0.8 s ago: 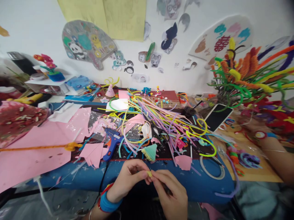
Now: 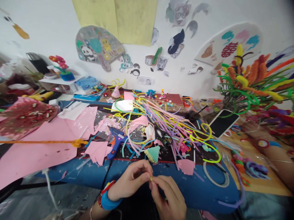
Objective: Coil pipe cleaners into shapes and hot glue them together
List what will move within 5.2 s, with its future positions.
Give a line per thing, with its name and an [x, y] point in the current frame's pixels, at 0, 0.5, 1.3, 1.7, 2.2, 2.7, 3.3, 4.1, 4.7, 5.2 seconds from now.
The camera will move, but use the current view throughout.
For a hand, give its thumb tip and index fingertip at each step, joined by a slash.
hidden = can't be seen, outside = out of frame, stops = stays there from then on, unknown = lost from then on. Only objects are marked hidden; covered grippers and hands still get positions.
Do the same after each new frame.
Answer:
pale yellow pipe cleaner: [151, 178] [153, 173] [152, 170] [153, 171] [152, 190] [156, 181] [155, 186] [154, 186] [154, 172] [154, 171]
left hand: [151, 175]/[151, 179] [154, 173]/[154, 173] [154, 170]/[153, 173] [155, 172]/[153, 177] [155, 191]/[152, 195] [157, 181]/[155, 182] [156, 177]/[155, 182] [157, 179]/[155, 183] [156, 171]/[155, 180] [156, 168]/[153, 179]
right hand: [154, 182]/[151, 182] [158, 178]/[154, 176] [159, 178]/[156, 177] [161, 179]/[154, 179] [156, 188]/[153, 186] [157, 182]/[156, 189] [155, 185]/[153, 196] [155, 184]/[153, 195] [158, 180]/[155, 177] [159, 179]/[155, 179]

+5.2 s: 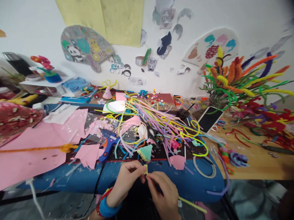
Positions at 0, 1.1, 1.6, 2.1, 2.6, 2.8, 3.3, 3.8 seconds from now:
pale yellow pipe cleaner: [146, 169] [145, 183] [148, 173] [145, 177] [145, 185] [145, 186] [144, 186] [144, 181]
left hand: [147, 166]/[145, 177] [148, 175]/[144, 188] [147, 173]/[146, 177] [146, 169]/[145, 178] [147, 181]/[148, 181] [146, 183]/[148, 182] [145, 180]/[147, 183] [141, 176]/[145, 177]
right hand: [151, 177]/[147, 177] [151, 181]/[146, 181] [148, 175]/[146, 179] [149, 177]/[145, 182] [147, 180]/[145, 189] [146, 181]/[146, 191] [145, 181]/[145, 191] [146, 178]/[144, 187]

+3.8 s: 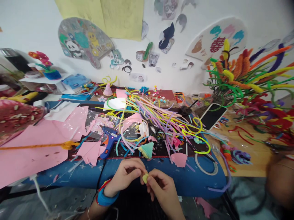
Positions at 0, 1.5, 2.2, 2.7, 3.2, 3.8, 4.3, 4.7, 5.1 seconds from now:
pale yellow pipe cleaner: [145, 178] [147, 170] [147, 179] [148, 173] [146, 179] [145, 186] [146, 179] [146, 171] [145, 176]
left hand: [143, 174]/[146, 175] [150, 169]/[147, 176] [149, 171]/[144, 191] [148, 167]/[148, 173] [147, 173]/[149, 175] [147, 179]/[148, 182] [147, 176]/[148, 177] [149, 174]/[150, 175] [148, 169]/[145, 179]
right hand: [147, 175]/[145, 184] [153, 176]/[149, 178] [149, 177]/[149, 182] [151, 175]/[146, 175] [149, 178]/[145, 186] [147, 182]/[148, 196] [148, 179]/[144, 187] [149, 175]/[144, 179] [148, 181]/[145, 180]

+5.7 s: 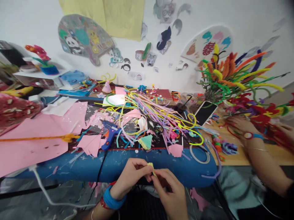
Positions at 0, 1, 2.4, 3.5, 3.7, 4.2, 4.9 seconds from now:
pale yellow pipe cleaner: [151, 167] [149, 203] [151, 196] [150, 197] [151, 190] [150, 184] [147, 184]
left hand: [155, 168]/[153, 175] [153, 210]/[149, 212] [152, 192]/[152, 195] [153, 197]/[152, 196] [153, 191]/[150, 192] [154, 188]/[153, 188] [152, 185]/[149, 190]
right hand: [155, 177]/[152, 176] [151, 213]/[152, 218] [153, 197]/[151, 203] [150, 197]/[151, 206] [150, 194]/[149, 196] [154, 191]/[152, 193] [154, 193]/[149, 195]

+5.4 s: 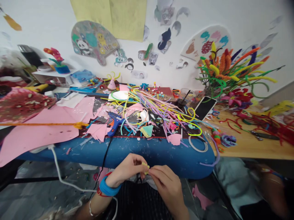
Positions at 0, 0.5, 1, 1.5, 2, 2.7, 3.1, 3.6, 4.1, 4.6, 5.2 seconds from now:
pale yellow pipe cleaner: [146, 167] [147, 169] [149, 166] [147, 163] [148, 166] [144, 170] [143, 173] [144, 173] [148, 161] [148, 162] [144, 168]
left hand: [150, 170]/[148, 172] [149, 162]/[150, 171] [150, 162]/[148, 167] [147, 159]/[146, 164] [150, 162]/[149, 164] [148, 164]/[147, 164] [145, 167]/[144, 168] [145, 167]/[145, 168] [150, 159]/[149, 161] [150, 159]/[149, 166] [149, 167]/[145, 173]
right hand: [152, 173]/[147, 173] [153, 171]/[149, 172] [153, 167]/[148, 172] [150, 171]/[146, 167] [152, 171]/[147, 170] [151, 172]/[144, 173] [150, 176]/[144, 177] [151, 175]/[145, 174] [153, 170]/[149, 169] [153, 169]/[149, 168] [150, 174]/[146, 176]

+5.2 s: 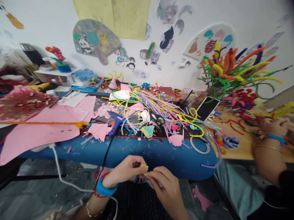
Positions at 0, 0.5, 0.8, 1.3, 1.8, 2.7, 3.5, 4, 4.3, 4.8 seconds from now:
pale yellow pipe cleaner: [144, 169] [144, 181] [150, 172] [149, 170] [148, 174] [146, 170] [149, 160] [147, 163] [143, 172] [143, 175]
left hand: [150, 168]/[146, 174] [149, 177]/[146, 181] [149, 169]/[151, 169] [149, 166]/[148, 170] [150, 169]/[150, 170] [148, 166]/[149, 167] [154, 161]/[152, 163] [152, 162]/[149, 167] [149, 173]/[146, 178] [148, 178]/[147, 181]
right hand: [151, 175]/[147, 177] [146, 179]/[144, 178] [152, 173]/[151, 178] [154, 169]/[150, 171] [153, 170]/[149, 172] [153, 171]/[146, 169] [153, 170]/[149, 165] [153, 172]/[148, 172] [150, 175]/[148, 177] [152, 176]/[147, 177]

